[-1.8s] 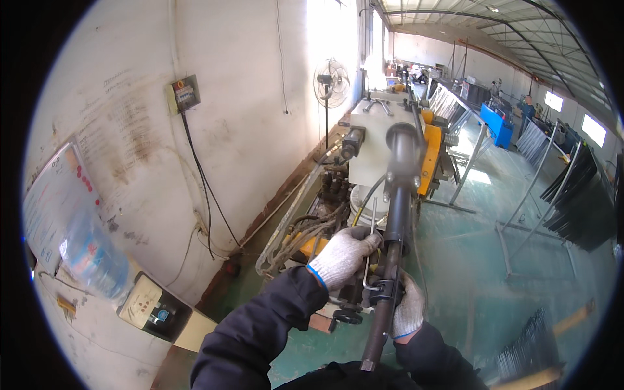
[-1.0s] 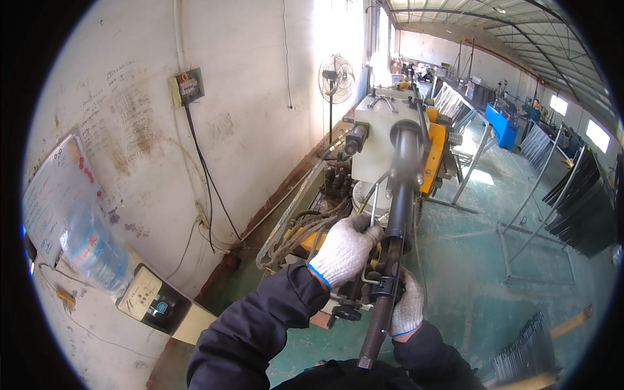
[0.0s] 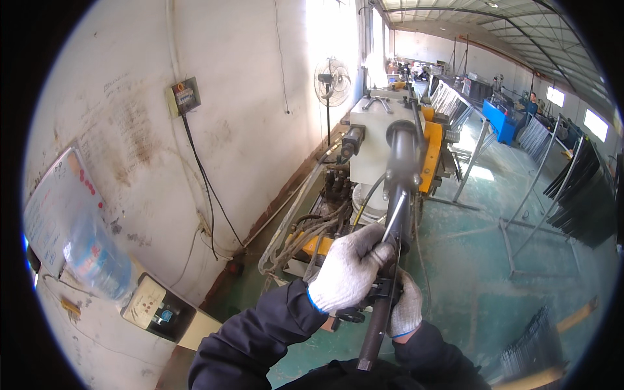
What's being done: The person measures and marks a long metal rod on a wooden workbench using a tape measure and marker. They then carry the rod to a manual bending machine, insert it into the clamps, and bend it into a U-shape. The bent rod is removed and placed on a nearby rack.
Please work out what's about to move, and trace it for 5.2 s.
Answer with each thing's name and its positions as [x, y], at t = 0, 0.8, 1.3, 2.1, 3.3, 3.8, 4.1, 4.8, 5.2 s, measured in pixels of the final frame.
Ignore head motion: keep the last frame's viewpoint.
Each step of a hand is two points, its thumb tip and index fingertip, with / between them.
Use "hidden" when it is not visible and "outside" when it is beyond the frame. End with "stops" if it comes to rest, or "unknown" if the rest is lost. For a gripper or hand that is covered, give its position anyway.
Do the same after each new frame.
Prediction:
silver L-shaped hex key: [384, 238] [367, 238] [387, 249] [368, 252] [379, 245] [383, 233] [382, 232] [385, 203] [383, 199]
left hand: [388, 249]/[389, 245] [375, 231]/[381, 234] [389, 261]/[389, 258] [374, 232]/[379, 236] [378, 266]/[375, 265] [374, 274]/[374, 271] [375, 275]/[373, 276] [397, 200]/[398, 207] [397, 190]/[399, 206]
right hand: [403, 267]/[383, 268] [399, 268]/[378, 269] [403, 267]/[381, 268] [399, 267]/[379, 269] [382, 197]/[381, 197] [387, 197]/[385, 190] [384, 200]/[384, 195] [398, 186]/[391, 177] [374, 215]/[374, 219]

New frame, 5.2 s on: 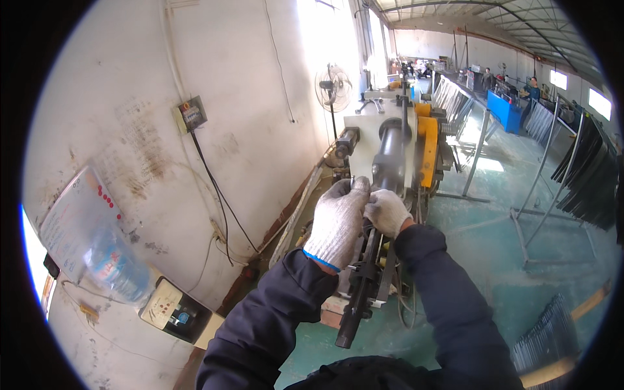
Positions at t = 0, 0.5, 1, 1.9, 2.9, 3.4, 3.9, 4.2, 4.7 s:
silver L-shaped hex key: [353, 187] hidden hidden [366, 186] [513, 217] hidden hidden hidden hidden
left hand: [363, 178]/[370, 192] [367, 198]/[364, 209] [368, 178]/[368, 197] [364, 193]/[359, 194] [516, 216]/[510, 216] [511, 209]/[506, 213] [508, 177]/[505, 183] [494, 167]/[492, 172] [475, 147]/[474, 151]
right hand: [359, 206]/[361, 210] [366, 199]/[368, 208] [360, 204]/[366, 212] [368, 199]/[370, 210] [487, 259]/[486, 260] [523, 283]/[521, 286] [522, 220]/[522, 221] [511, 182]/[512, 181] [496, 156]/[497, 157]

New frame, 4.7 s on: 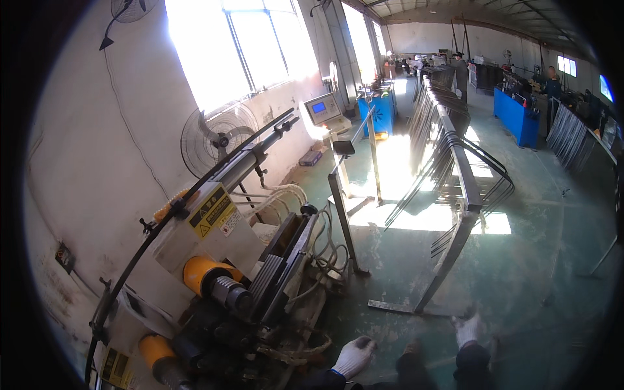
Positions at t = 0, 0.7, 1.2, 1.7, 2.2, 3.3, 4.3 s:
silver L-shaped hex key: hidden hidden hidden [359, 154] [324, 139] [281, 132] [273, 129]
left hand: [374, 342]/[373, 344] [395, 242]/[394, 248] [367, 188]/[370, 193] [341, 141]/[345, 142] [319, 131]/[321, 133] [276, 133]/[274, 133] [269, 125]/[267, 127]
right hand: [464, 311]/[470, 303] [441, 278]/[455, 272] [443, 279]/[453, 283] [371, 157]/[368, 162] [340, 131]/[335, 140] [284, 128]/[282, 133] [282, 129]/[280, 132]

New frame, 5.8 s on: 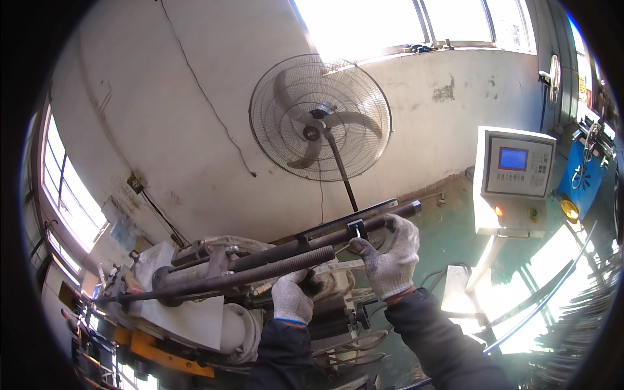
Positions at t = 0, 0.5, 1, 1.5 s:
left hand: [302, 265]/[305, 261] [309, 260]/[316, 256] [310, 262]/[315, 260] [320, 267]/[319, 259]
right hand: [358, 239]/[386, 218] [326, 255]/[349, 235] [320, 249]/[336, 232] [322, 254]/[339, 234]

